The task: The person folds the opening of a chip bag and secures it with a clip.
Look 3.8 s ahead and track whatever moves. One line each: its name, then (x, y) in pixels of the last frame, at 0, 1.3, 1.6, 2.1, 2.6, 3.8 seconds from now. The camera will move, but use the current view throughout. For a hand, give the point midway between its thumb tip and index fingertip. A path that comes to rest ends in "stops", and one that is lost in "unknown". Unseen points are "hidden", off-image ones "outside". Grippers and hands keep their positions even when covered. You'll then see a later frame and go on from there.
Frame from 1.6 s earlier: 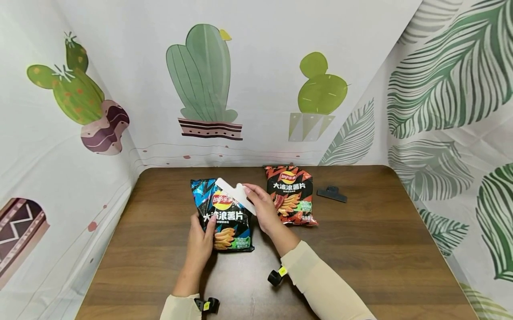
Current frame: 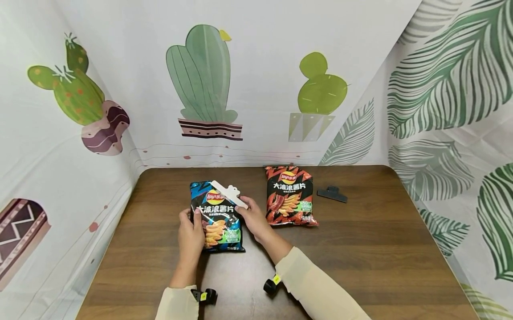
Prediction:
left hand: (194, 210) (195, 202) (196, 201) (197, 200) (197, 201) (202, 195)
right hand: (239, 202) (231, 209) (231, 208) (232, 206) (232, 206) (236, 204)

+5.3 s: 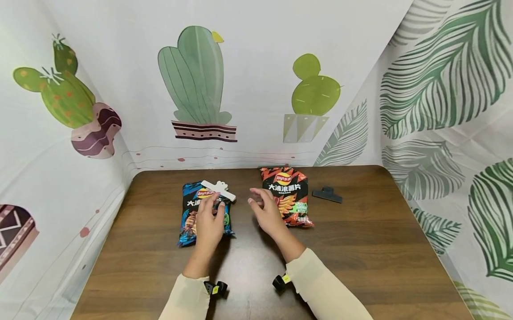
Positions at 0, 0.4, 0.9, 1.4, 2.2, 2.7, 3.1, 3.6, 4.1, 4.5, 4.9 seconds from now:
red chip bag: (285, 196) (285, 196) (285, 196) (285, 196) (285, 196) (285, 196) (284, 196) (284, 195) (282, 195) (278, 197) (274, 198)
left hand: (223, 198) (232, 200) (240, 203) (249, 206) (258, 210) (262, 211) (265, 213) (265, 212) (264, 210) (261, 211) (257, 206)
right hand: (250, 195) (256, 192) (268, 190) (277, 187) (297, 186) (309, 187) (308, 189) (308, 188) (307, 185) (301, 186) (298, 185)

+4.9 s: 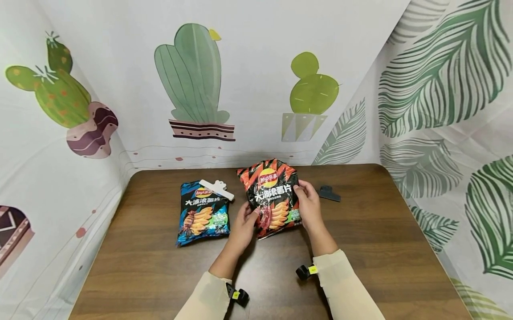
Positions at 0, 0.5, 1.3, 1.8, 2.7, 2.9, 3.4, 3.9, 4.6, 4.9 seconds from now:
red chip bag: (273, 197) (270, 198) (266, 199) (264, 199) (262, 204) (261, 204) (260, 206) stops
left hand: (255, 205) (250, 198) (234, 190) (222, 180) (239, 173) (243, 173) (246, 175) (247, 177) (248, 178) (247, 181)
right hand: (297, 184) (293, 182) (291, 181) (288, 181) (282, 183) (280, 183) stops

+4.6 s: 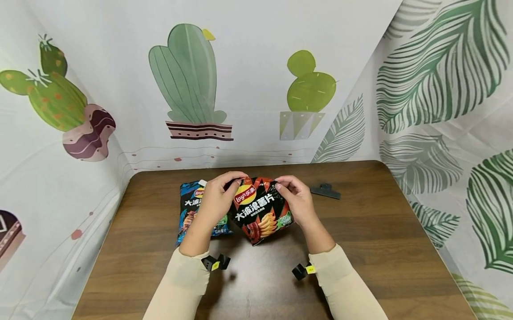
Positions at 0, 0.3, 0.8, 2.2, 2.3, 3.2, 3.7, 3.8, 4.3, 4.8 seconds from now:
right hand: (278, 183) (278, 185) (278, 187) (275, 187) (275, 187) (276, 184) (280, 181) (281, 180) (288, 179) (291, 178)

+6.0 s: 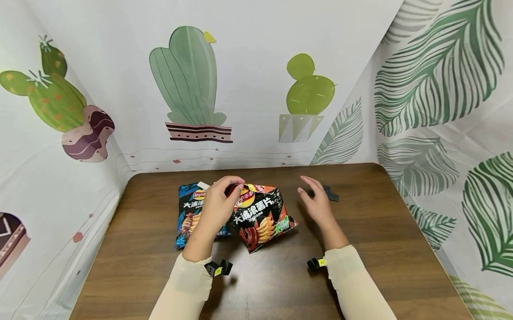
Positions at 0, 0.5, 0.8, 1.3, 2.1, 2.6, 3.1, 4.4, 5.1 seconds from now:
black bag clip: (329, 194) (329, 194) (329, 194) (322, 192) (322, 194) (322, 194) (322, 194) (322, 196) (318, 193)
right hand: (302, 182) (312, 182) (317, 183) (322, 187) (325, 191) (325, 193) (324, 194) (324, 192) (321, 188)

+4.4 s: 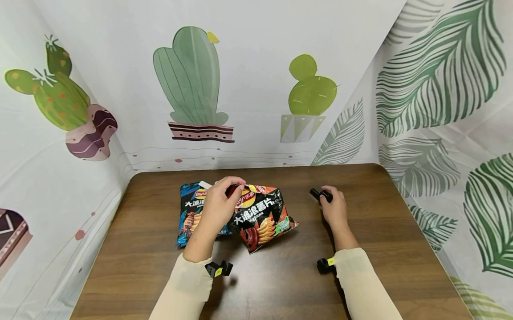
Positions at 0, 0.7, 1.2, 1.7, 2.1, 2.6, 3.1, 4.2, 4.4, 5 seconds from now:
black bag clip: (322, 196) (319, 192) (312, 191) (305, 187) (301, 186) (295, 186) (293, 187) (290, 187) stops
right hand: (325, 192) (322, 188) (314, 187) (310, 184) (307, 184) (302, 184) (301, 181) (297, 182) stops

